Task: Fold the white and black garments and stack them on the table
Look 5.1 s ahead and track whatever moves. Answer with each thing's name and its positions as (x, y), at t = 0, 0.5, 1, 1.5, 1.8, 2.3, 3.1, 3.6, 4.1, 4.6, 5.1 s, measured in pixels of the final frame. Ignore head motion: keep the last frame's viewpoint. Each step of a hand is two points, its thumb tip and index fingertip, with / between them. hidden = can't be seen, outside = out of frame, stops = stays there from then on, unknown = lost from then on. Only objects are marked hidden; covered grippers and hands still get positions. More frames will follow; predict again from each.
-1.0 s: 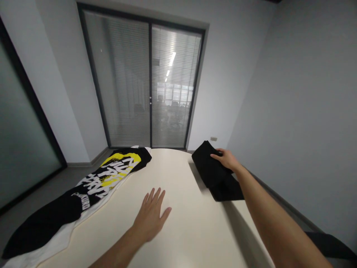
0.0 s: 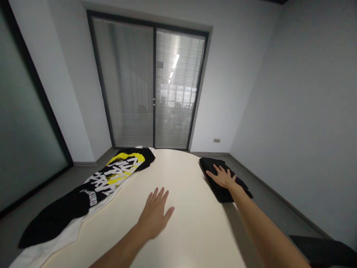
black T-shirt with yellow and white print: (100, 187) (100, 187) (98, 189) (114, 188) (122, 194) (135, 200) (158, 215) (164, 221) (162, 220) (156, 223) (157, 219)
left hand: (173, 207)/(168, 192) (153, 189)/(150, 181) (124, 180)/(120, 176) (148, 188)/(156, 179) (156, 192)/(157, 179) (172, 217)/(177, 209) (170, 205)/(169, 195) (154, 194)/(149, 205) (145, 186)/(149, 182) (146, 183)/(145, 181) (131, 177)/(136, 174)
right hand: (209, 170)/(215, 164) (193, 179)/(194, 173) (194, 187)/(194, 183) (192, 189)/(191, 184) (192, 189)/(191, 185) (184, 188)/(183, 183) (190, 188)/(194, 176) (212, 176)/(209, 173) (203, 192)/(196, 184) (199, 189)/(194, 189) (210, 190)/(204, 187)

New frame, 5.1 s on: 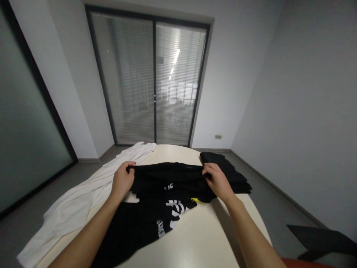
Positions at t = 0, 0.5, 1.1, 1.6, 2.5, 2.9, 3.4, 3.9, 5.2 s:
left hand: (133, 169)/(137, 166) (157, 186)/(159, 172) (153, 186)/(158, 182) (154, 177)/(157, 176) (165, 187)/(165, 184) (142, 166)/(142, 165) (133, 167)/(134, 167) (132, 169)/(132, 169) (135, 165)/(133, 164)
right hand: (209, 181)/(203, 178) (198, 185)/(200, 185) (204, 178)/(199, 176) (175, 187)/(178, 177) (181, 185)/(177, 184) (204, 185)/(197, 182) (205, 171)/(204, 172) (192, 185)/(196, 183) (205, 174)/(205, 175)

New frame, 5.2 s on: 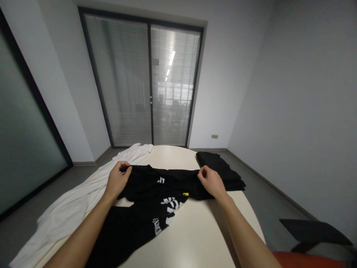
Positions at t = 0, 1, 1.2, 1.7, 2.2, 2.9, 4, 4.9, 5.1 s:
black T-shirt with yellow and white print: (154, 205) (153, 206) (152, 202) (150, 199) (150, 197) (155, 196) (158, 194) (155, 189) (155, 188)
left hand: (131, 167)/(129, 166) (130, 174)/(128, 177) (135, 159)/(136, 161) (141, 175)/(138, 169) (131, 176)/(132, 173) (138, 178)/(132, 163) (138, 181)/(133, 167) (165, 225)/(165, 215) (158, 208)/(160, 209)
right hand: (200, 173)/(200, 174) (194, 173)/(197, 177) (195, 160)/(196, 163) (184, 176)/(181, 173) (192, 172)/(189, 171) (183, 203)/(176, 203) (184, 197)/(181, 189) (197, 171)/(196, 170) (199, 170)/(198, 172)

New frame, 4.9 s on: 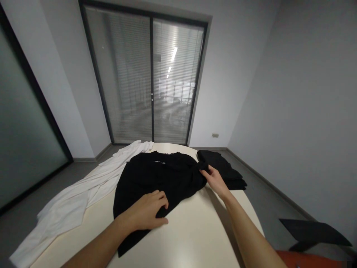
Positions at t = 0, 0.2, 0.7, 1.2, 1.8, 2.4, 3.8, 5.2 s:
black T-shirt with yellow and white print: (156, 186) (156, 185) (161, 198) (161, 203) (161, 201) (162, 200) (172, 199) (172, 204)
left hand: (166, 222)/(166, 213) (159, 205)/(161, 206) (146, 231)/(143, 225) (166, 240)/(177, 206) (167, 248)/(177, 211) (171, 259)/(183, 215) (184, 212)/(189, 204) (140, 158)/(141, 156)
right hand: (199, 169)/(197, 168) (200, 168)/(200, 170) (206, 196)/(204, 200) (199, 177)/(203, 169) (199, 171)/(198, 167) (203, 163)/(201, 159) (191, 162)/(190, 160) (175, 188)/(177, 175)

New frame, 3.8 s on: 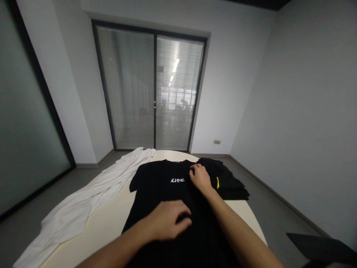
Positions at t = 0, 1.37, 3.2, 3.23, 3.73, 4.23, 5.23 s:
left hand: (185, 222)/(190, 214) (143, 166)/(143, 164) (135, 176)/(133, 169) (135, 175)/(132, 169) (132, 169)/(128, 163) (126, 170)/(125, 161) (156, 188)/(154, 176)
right hand: (192, 170)/(191, 168) (176, 197)/(178, 183) unknown

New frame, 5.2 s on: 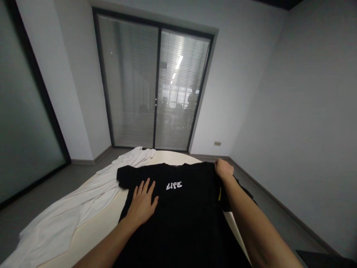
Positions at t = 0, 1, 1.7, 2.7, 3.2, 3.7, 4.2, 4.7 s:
black T-shirt with yellow and white print: (176, 212) (173, 208) (170, 214) (173, 223) (173, 224) (172, 226) (172, 228) (171, 232)
left hand: (155, 197)/(154, 183) (157, 196)/(155, 183) (148, 187)/(145, 178) (130, 180)/(128, 172) unknown
right hand: (217, 164)/(216, 165) (170, 166)/(172, 166) (163, 188)/(171, 179) (164, 204)/(169, 192) (165, 204)/(168, 192) (165, 205)/(168, 192) (160, 210)/(164, 195) outside/(136, 234)

